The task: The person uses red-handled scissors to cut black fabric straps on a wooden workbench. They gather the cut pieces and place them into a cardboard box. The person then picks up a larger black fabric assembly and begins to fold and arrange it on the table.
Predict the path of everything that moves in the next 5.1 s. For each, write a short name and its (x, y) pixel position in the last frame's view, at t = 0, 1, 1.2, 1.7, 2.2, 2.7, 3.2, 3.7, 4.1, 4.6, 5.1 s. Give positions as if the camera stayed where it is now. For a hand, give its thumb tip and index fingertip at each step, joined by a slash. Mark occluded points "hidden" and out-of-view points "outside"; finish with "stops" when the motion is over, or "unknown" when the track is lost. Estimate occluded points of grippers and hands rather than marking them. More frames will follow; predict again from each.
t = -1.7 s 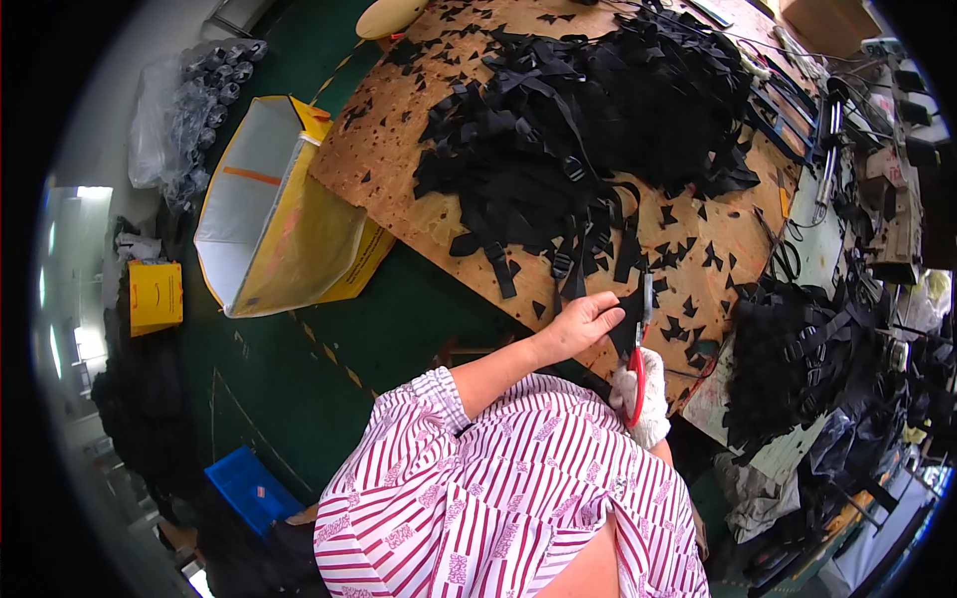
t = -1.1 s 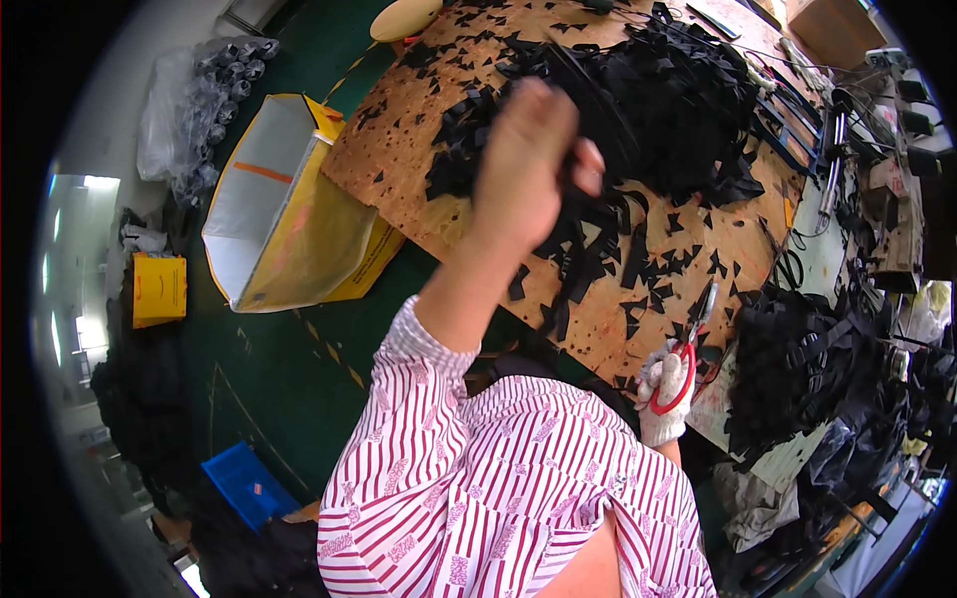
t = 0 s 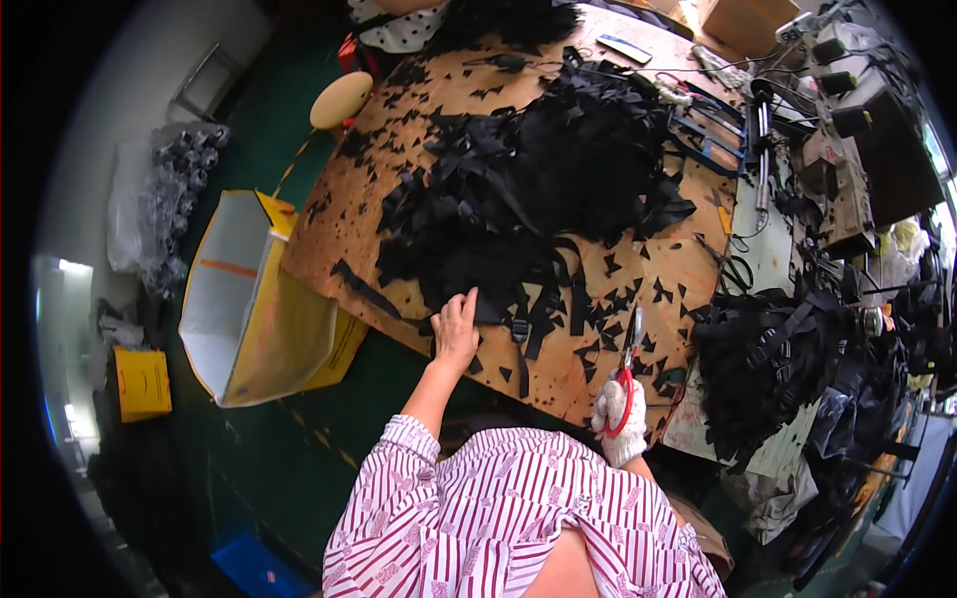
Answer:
red-handled scissors: (627, 368) (569, 368) (571, 372) (567, 366) (565, 368) (562, 369) (573, 374) (574, 372) (573, 369) (604, 349) (600, 360)
bunch of black fabric straps: (478, 292) (483, 307) (492, 310) (522, 330) (524, 328) (524, 329) (526, 329) (543, 344) (540, 343) (519, 335) (446, 273)
left hand: (470, 325)/(474, 290) (496, 306)/(499, 304) (508, 314)/(509, 314) (539, 340)/(534, 336) (540, 342)/(533, 344) (538, 345)/(531, 353) (533, 332)/(533, 347) (546, 349)/(543, 361) (546, 349)/(540, 364) (533, 349)/(532, 343) (446, 283)/(431, 272)
right hand: (608, 384)/(612, 378) (559, 418)/(580, 388) (563, 421)/(581, 387) (560, 411)/(581, 376) (559, 410)/(582, 375) (557, 410)/(582, 363) (568, 417)/(590, 369) (571, 414)/(593, 364) (568, 411)/(587, 377) (584, 382)/(602, 364) (583, 392)/(601, 380)

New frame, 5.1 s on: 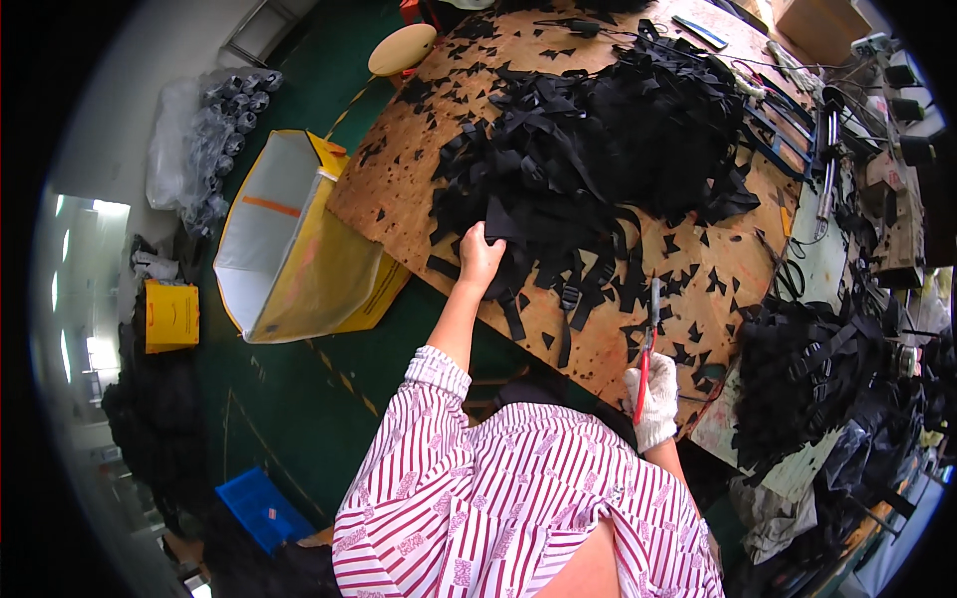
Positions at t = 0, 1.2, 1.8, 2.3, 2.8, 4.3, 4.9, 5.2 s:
red-handled scissors: (649, 341) (624, 345) (610, 342) (611, 342) (618, 346) (658, 344) (648, 339) (620, 336)
bunch of black fabric straps: (502, 229) (570, 280) (576, 282) (580, 288) (586, 303) (509, 230) (542, 238) (554, 265)
left hand: (502, 239)/(488, 226) (581, 291)/(581, 292) (587, 304)/(585, 305) (590, 315)/(590, 315) (594, 323)/(591, 325) (495, 236)/(498, 211) (529, 246)/(536, 222) (564, 271)/(562, 268)
right hand: (627, 370)/(646, 361) (606, 387)/(633, 354) (601, 377)/(621, 351) (600, 379)/(624, 354) (603, 382)/(616, 368) (642, 366)/(643, 364) (630, 365)/(641, 360) (610, 374)/(623, 358)

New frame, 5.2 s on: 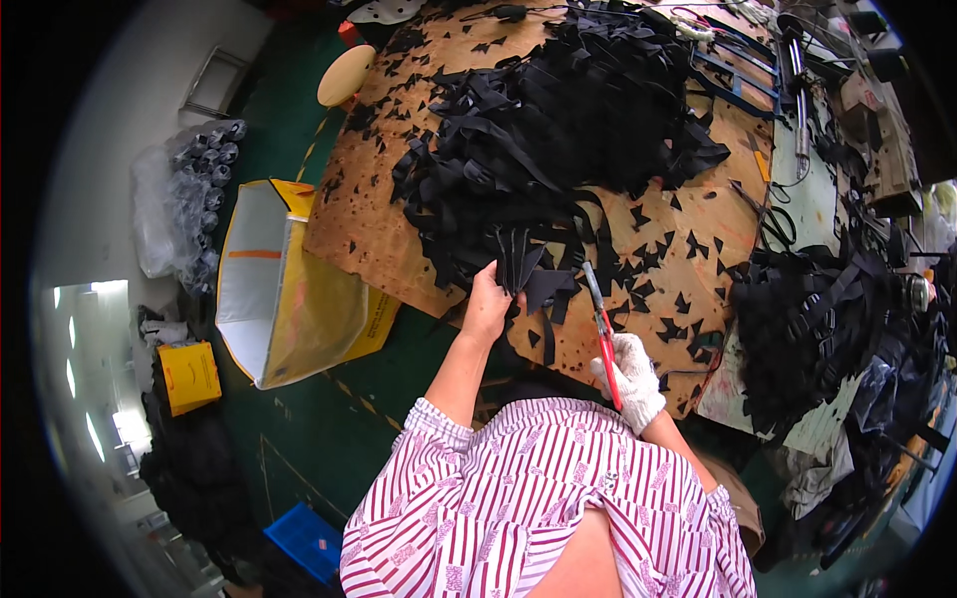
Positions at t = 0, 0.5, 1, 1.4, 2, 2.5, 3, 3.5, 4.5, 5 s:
red-handled scissors: (601, 323) (598, 332) (600, 335) (602, 335) (602, 330) (650, 311) (628, 307) (642, 314) (587, 342) (589, 347)
bunch of black fabric straps: (517, 265) (539, 282) (554, 295) (555, 300) (563, 307) (566, 330) (551, 342) (453, 268) (501, 296) (535, 308)
left hand: (529, 269)/(527, 266) (548, 284)/(549, 280) (557, 304)/(566, 298) (552, 293)/(569, 296) (557, 297)/(572, 302) (554, 311)/(575, 312) (551, 337)/(550, 321) (421, 275)/(433, 245) (522, 292)/(515, 308) (558, 306)/(549, 321)
right hand: (596, 364)/(609, 345) (591, 373)/(610, 346) (592, 370)/(604, 354) (598, 372)/(601, 357) (595, 366)/(595, 353) (620, 339)/(625, 332) (600, 347)/(618, 326) (619, 346)/(633, 335) (575, 395)/(602, 343) (577, 394)/(602, 357)

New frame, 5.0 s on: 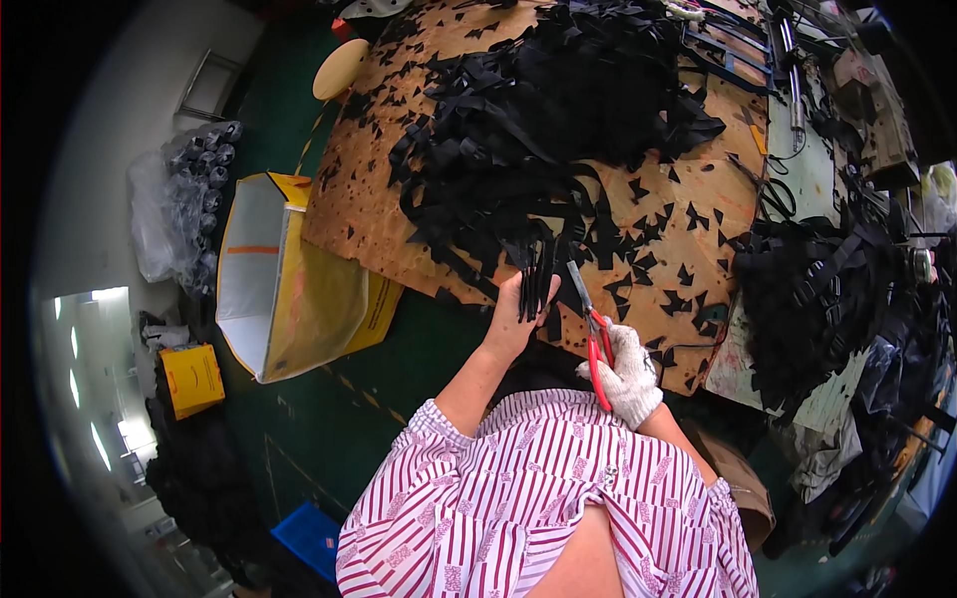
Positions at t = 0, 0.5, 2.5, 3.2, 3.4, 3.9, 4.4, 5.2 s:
red-handled scissors: (592, 321) (593, 322) (626, 303) (630, 299) (628, 298) (617, 299) (593, 310) (602, 306)
bunch of black fabric straps: (535, 281) (546, 289) (449, 306) (443, 206) (448, 211) (431, 247) (499, 253) (552, 275)
left hand: (559, 277)/(551, 294) (562, 287)/(559, 299) (415, 285)/(433, 274) (450, 216)/(441, 208) (456, 220)/(447, 204) (445, 234)/(447, 218) (526, 248)/(520, 244) (545, 273)/(556, 266)
right hand: (582, 370)/(606, 332) (585, 363)/(604, 335) (611, 327)/(614, 330) (617, 329)/(617, 329) (618, 329)/(617, 327) (606, 339)/(614, 325) (593, 356)/(598, 325) (593, 353)/(598, 331)

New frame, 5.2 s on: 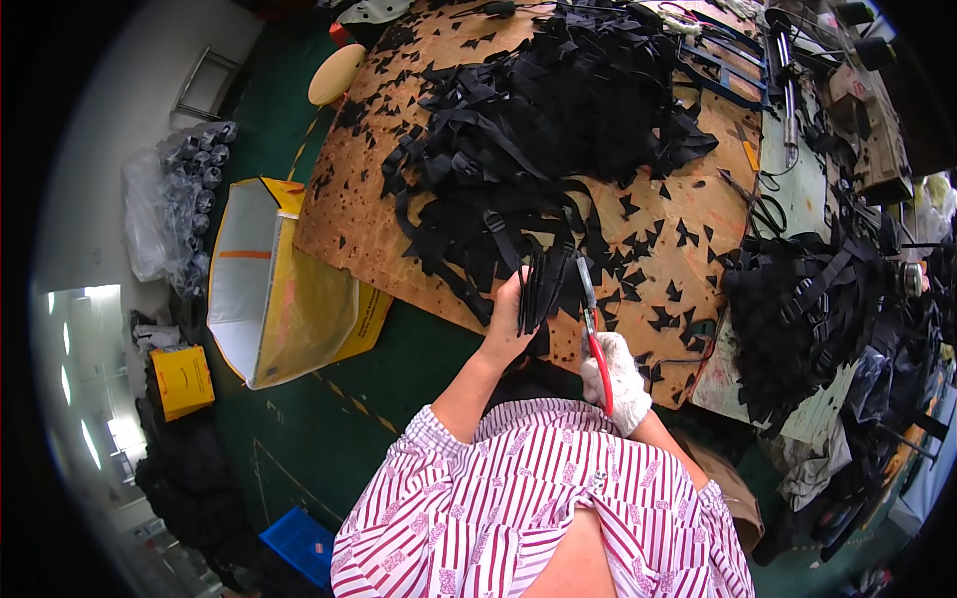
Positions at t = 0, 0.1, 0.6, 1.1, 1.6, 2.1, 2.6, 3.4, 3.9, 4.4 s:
red-handled scissors: (591, 321) (591, 322) (590, 322) (597, 323) (623, 310) (615, 309) (619, 306) (575, 318) (580, 323) (584, 325)
bunch of black fabric straps: (541, 292) (541, 292) (541, 296) (545, 302) (519, 301) (341, 323) (428, 245) (436, 278) (501, 272) (524, 287)
left hand: (534, 289)/(545, 282) (537, 292)/(547, 284) (543, 303)/(544, 287) (551, 299)/(556, 300) (536, 311)/(532, 295) (346, 300)/(349, 296) (410, 245)/(415, 227) (466, 270)/(461, 262) (534, 275)/(526, 273) (551, 286)/(551, 292)
right hand: (581, 368)/(586, 346) (581, 367)/(587, 349) (586, 366)/(587, 355) (590, 363)/(589, 352) (615, 338)/(602, 337) (605, 334)/(600, 333) (608, 331)/(604, 325) (567, 364)/(583, 338) (576, 370)/(594, 324) (575, 368)/(591, 339)

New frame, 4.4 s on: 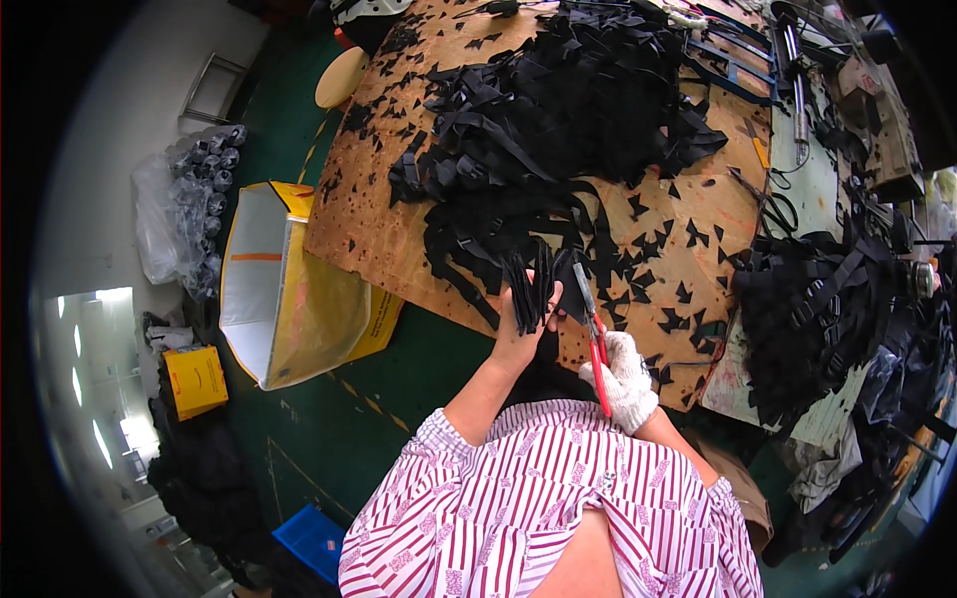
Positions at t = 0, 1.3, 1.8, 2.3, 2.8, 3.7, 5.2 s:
red-handled scissors: (592, 327) (599, 334) (599, 330) (642, 308) (631, 311) (629, 321) (657, 295)
bunch of black fabric straps: (531, 290) (556, 320) (556, 322) (528, 334) (388, 308) (472, 254) (569, 300)
left hand: (558, 289)/(558, 296) (540, 296)/(558, 301) (546, 303)/(562, 306) (534, 332)/(541, 310) (416, 307)/(407, 290) (456, 267)/(454, 243) (596, 318)/(601, 313)
right hand: (583, 370)/(600, 342) (593, 370)/(595, 351) (594, 366)/(594, 358) (637, 330)/(625, 334) (621, 334)/(616, 332) (615, 347)/(614, 348) (621, 334)/(654, 307)

